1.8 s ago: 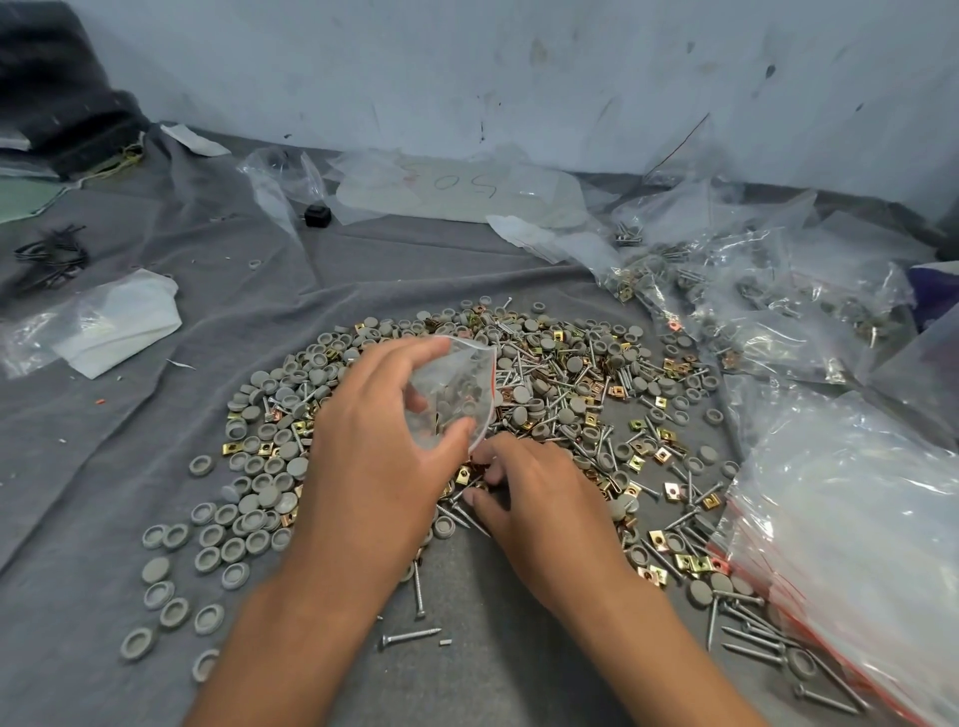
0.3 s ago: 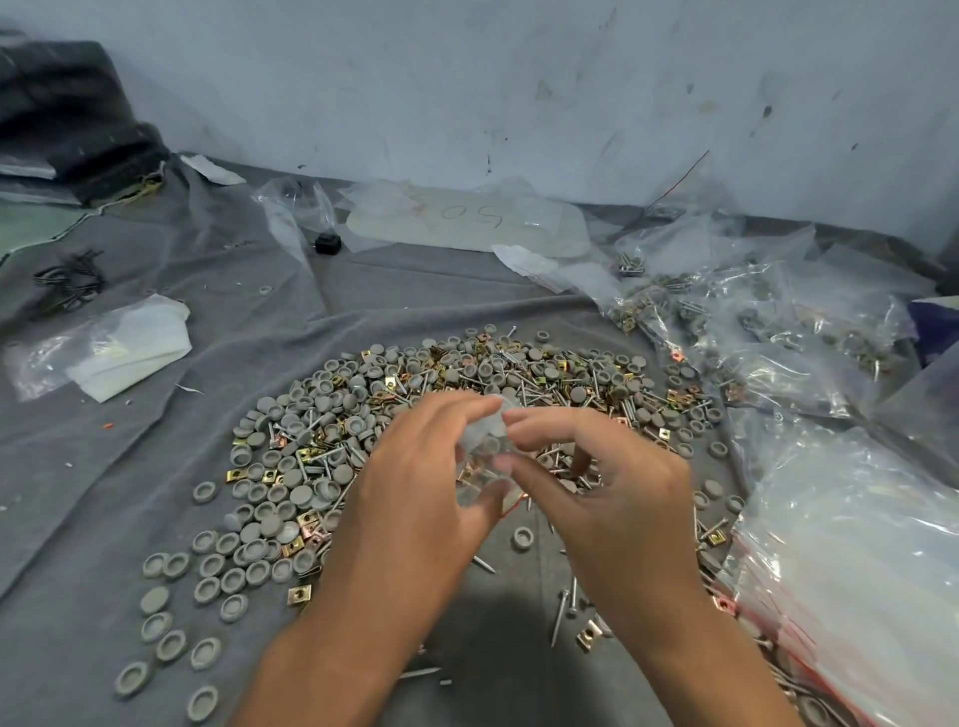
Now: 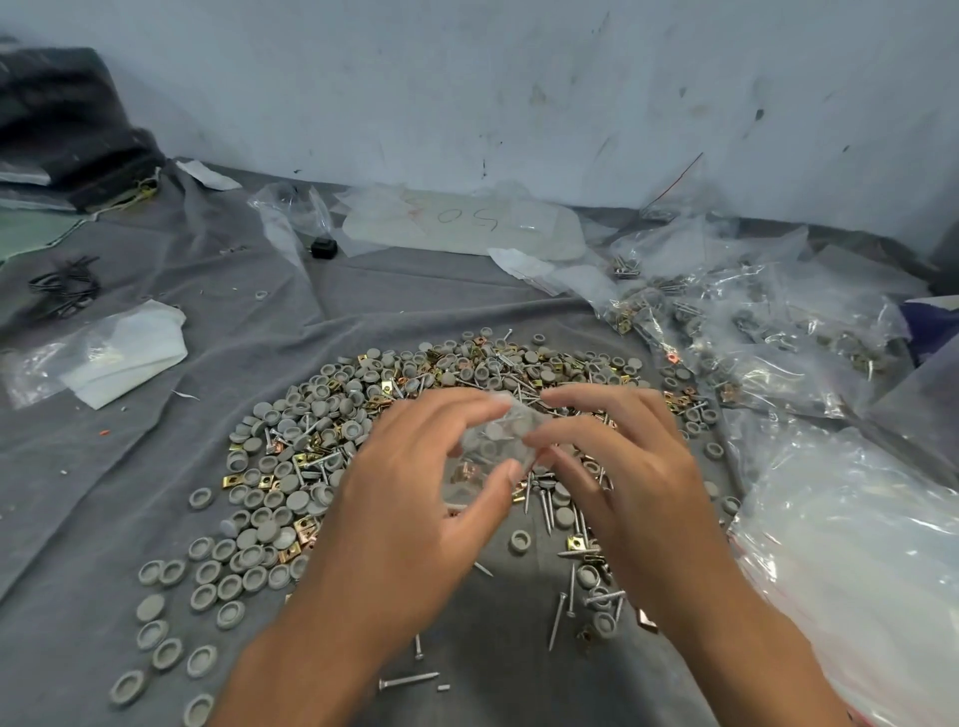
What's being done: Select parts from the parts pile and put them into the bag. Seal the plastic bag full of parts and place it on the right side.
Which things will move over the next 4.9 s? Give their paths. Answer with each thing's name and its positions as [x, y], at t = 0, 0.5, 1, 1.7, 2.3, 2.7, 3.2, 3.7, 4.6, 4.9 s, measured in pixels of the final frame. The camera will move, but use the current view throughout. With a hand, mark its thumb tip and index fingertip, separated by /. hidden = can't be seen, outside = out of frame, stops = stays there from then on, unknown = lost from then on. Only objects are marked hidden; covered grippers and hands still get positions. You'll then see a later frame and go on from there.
clear zip bag with red seal: [491, 453] [543, 493] [526, 485] [533, 499] [536, 508] [537, 514] [551, 468] [730, 216] [716, 326] [716, 326]
clear zip bag with red seal: hidden hidden hidden hidden hidden hidden hidden hidden [806, 511] [838, 441]
left hand: [521, 463]/[515, 400] [485, 442]/[463, 390] [478, 435]/[449, 386] [539, 460]/[485, 405] [556, 491]/[494, 435] [548, 509]/[517, 406] [474, 444]/[469, 379] [430, 392]/[396, 333] [531, 463]/[522, 415] [599, 490]/[586, 447]
right hand: [547, 437]/[533, 428] [625, 433]/[648, 383] [607, 445]/[639, 373] [576, 448]/[622, 391] [548, 473]/[598, 376] [576, 483]/[606, 403] [597, 379]/[556, 349] [771, 144]/[758, 129] [856, 484]/[844, 459] [822, 367]/[829, 331]

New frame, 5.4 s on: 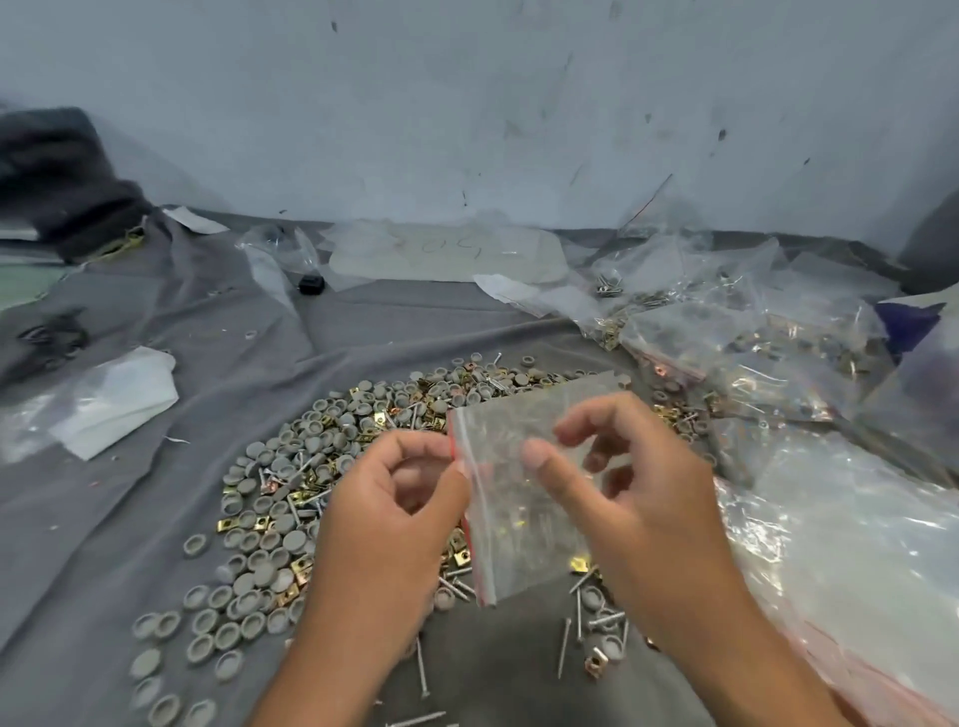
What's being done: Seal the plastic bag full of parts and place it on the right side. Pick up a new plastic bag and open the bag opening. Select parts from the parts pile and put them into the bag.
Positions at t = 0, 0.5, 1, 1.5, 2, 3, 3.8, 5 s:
clear zip bag with red seal: [532, 483] [476, 452] [424, 442] [422, 469] [448, 495] [462, 493] [458, 493] [469, 494]
silver screw: [563, 648] [563, 648] [563, 648] [563, 648] [563, 648] hidden outside hidden
silver screw: [476, 597] [476, 597] [449, 601] [479, 627] [539, 624] [523, 614] [485, 703] hidden
left hand: [474, 460]/[474, 451] [434, 457]/[471, 439] [428, 479]/[437, 427] [436, 516]/[451, 446] [466, 548]/[477, 454] [486, 548]/[479, 456] [485, 544]/[478, 450] [493, 543]/[483, 451]
right hand: [521, 448]/[554, 434] [492, 491]/[518, 458] [456, 583]/[456, 563] [496, 584]/[470, 571] [507, 510]/[495, 512] [545, 602]/[528, 584] [475, 681]/[471, 665] [566, 611]/[580, 587]

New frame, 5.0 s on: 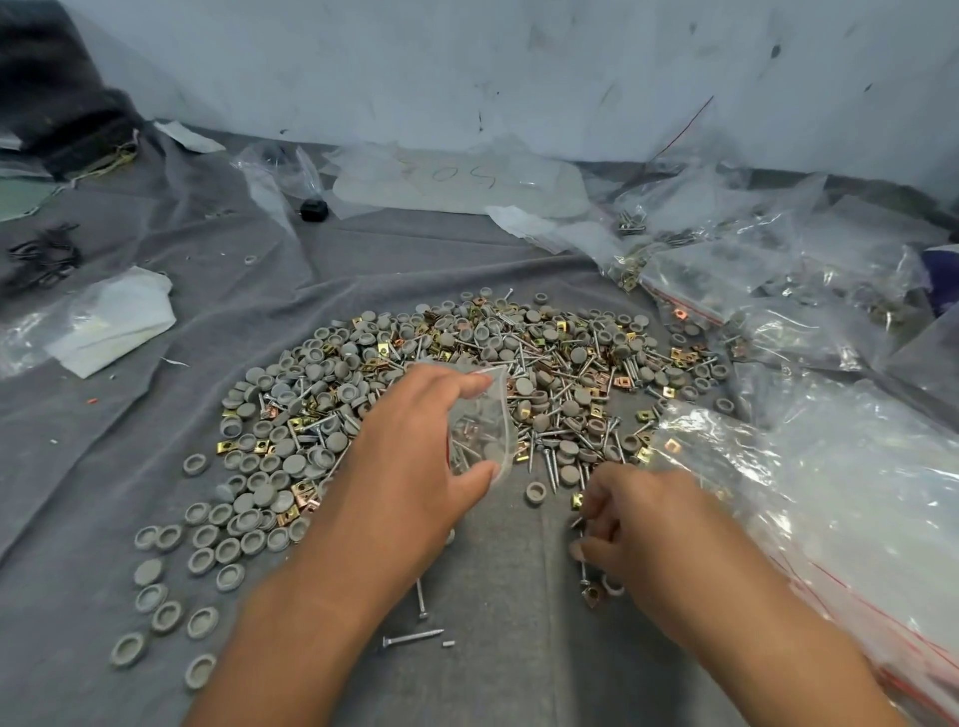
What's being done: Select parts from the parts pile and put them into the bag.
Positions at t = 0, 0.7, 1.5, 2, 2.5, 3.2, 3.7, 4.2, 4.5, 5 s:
clear zip bag with red seal: [478, 420] [474, 424] [492, 435] [437, 329] [482, 402] [478, 398] [482, 404] [478, 398] stops
left hand: [502, 471]/[495, 376] [502, 470]/[493, 371] [524, 479]/[513, 382] [484, 378]/[440, 285] [527, 467]/[518, 369] [525, 467]/[512, 365] [522, 469]/[518, 376] [524, 464]/[509, 366] stops
right hand: [572, 541]/[588, 519] [618, 550]/[596, 515] [539, 398]/[530, 371] [607, 541]/[615, 524] [631, 570]/[617, 554] [596, 592]/[586, 579] [516, 445]/[517, 414] [564, 528]/[587, 502] [580, 514]/[581, 493] [565, 477]/[560, 455]

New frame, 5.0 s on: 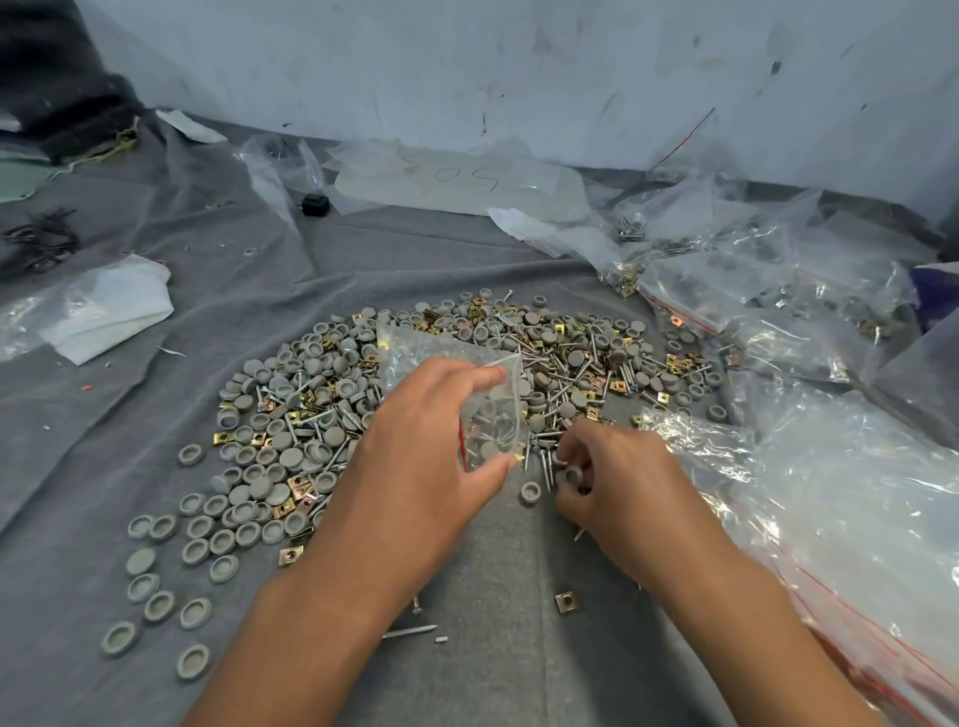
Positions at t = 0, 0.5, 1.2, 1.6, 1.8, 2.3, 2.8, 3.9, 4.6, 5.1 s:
clear zip bag with red seal: [477, 394] [474, 397] [473, 392] [473, 389] [464, 371] [469, 384] [460, 357] [408, 388] [420, 396] [430, 403]
left hand: [516, 465]/[505, 369] [507, 460]/[508, 378] [518, 465]/[507, 367] [519, 450]/[499, 346] [503, 433]/[476, 323] [504, 444]/[491, 339] [511, 400]/[491, 309] [428, 424]/[432, 341] [435, 441]/[440, 349] [447, 447]/[454, 361]
right hand: [559, 477]/[556, 455] [487, 449]/[498, 391] [563, 429]/[555, 425] [541, 506]/[545, 451] [539, 508]/[543, 466] [551, 461]/[555, 451] [567, 376]/[572, 370] [458, 473]/[458, 461] [455, 490]/[456, 478] [456, 405]/[454, 382]

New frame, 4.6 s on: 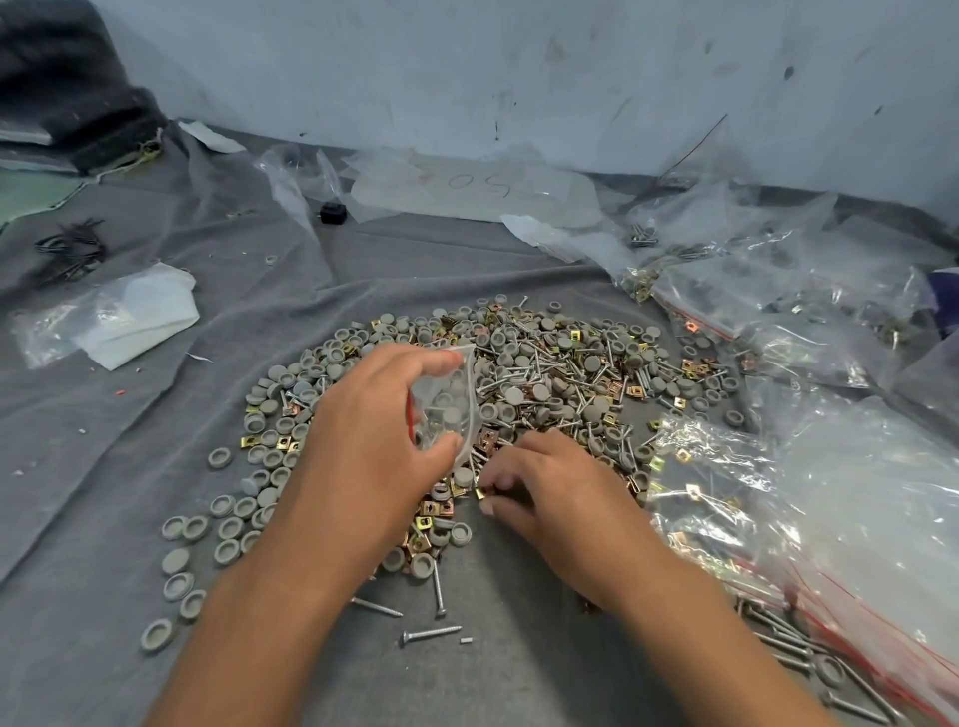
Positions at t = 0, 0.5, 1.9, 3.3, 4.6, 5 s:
clear zip bag with red seal: [445, 402] [454, 409] [450, 440] [434, 379] [456, 396] [456, 398]
left hand: [460, 446]/[465, 356] [471, 451]/[478, 367] [490, 442]/[489, 440] [454, 399]/[457, 346] [476, 440]/[480, 361] [481, 445]/[484, 361]
right hand: [477, 494]/[478, 482] [482, 411]/[480, 388] [503, 435]/[501, 435] [486, 446]/[481, 446] [490, 500]/[490, 475] [504, 426]/[503, 403]

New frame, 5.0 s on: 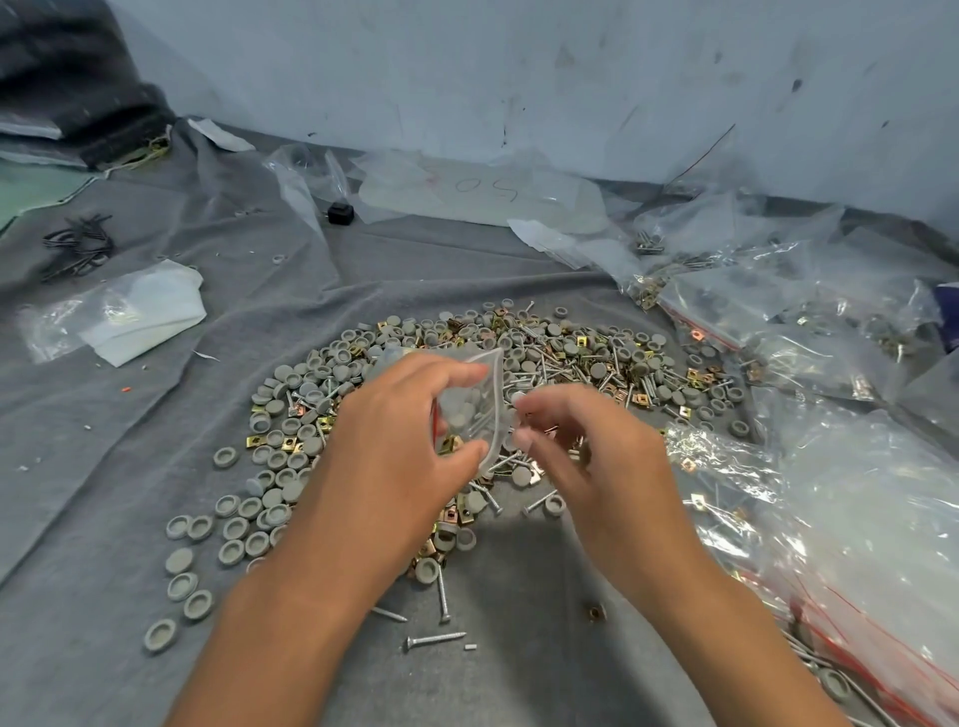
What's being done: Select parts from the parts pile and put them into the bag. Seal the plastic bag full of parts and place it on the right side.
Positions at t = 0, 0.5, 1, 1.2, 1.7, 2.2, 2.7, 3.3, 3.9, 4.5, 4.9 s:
clear zip bag with red seal: [466, 403] [513, 428] [541, 441] [577, 467] [568, 485] [584, 497] [602, 491] [600, 486] [597, 487] [594, 488] [612, 476]
left hand: [490, 451]/[495, 367] [564, 482]/[554, 380] [546, 439]/[552, 390] [559, 410]/[518, 344] [568, 423]/[545, 362] [598, 438]/[540, 385] [593, 439]/[513, 394] [594, 439]/[487, 395] [601, 431]/[499, 393] [595, 438]/[532, 379] [554, 426]/[562, 334]
right hand: [513, 432]/[513, 410] [593, 366]/[603, 299] [647, 393]/[622, 393] [690, 394]/[666, 393] [620, 416]/[612, 413] [604, 434]/[594, 423] [611, 439]/[638, 416] [615, 435]/[649, 368] [623, 432]/[658, 371] [635, 433]/[664, 377] [678, 396]/[649, 344]

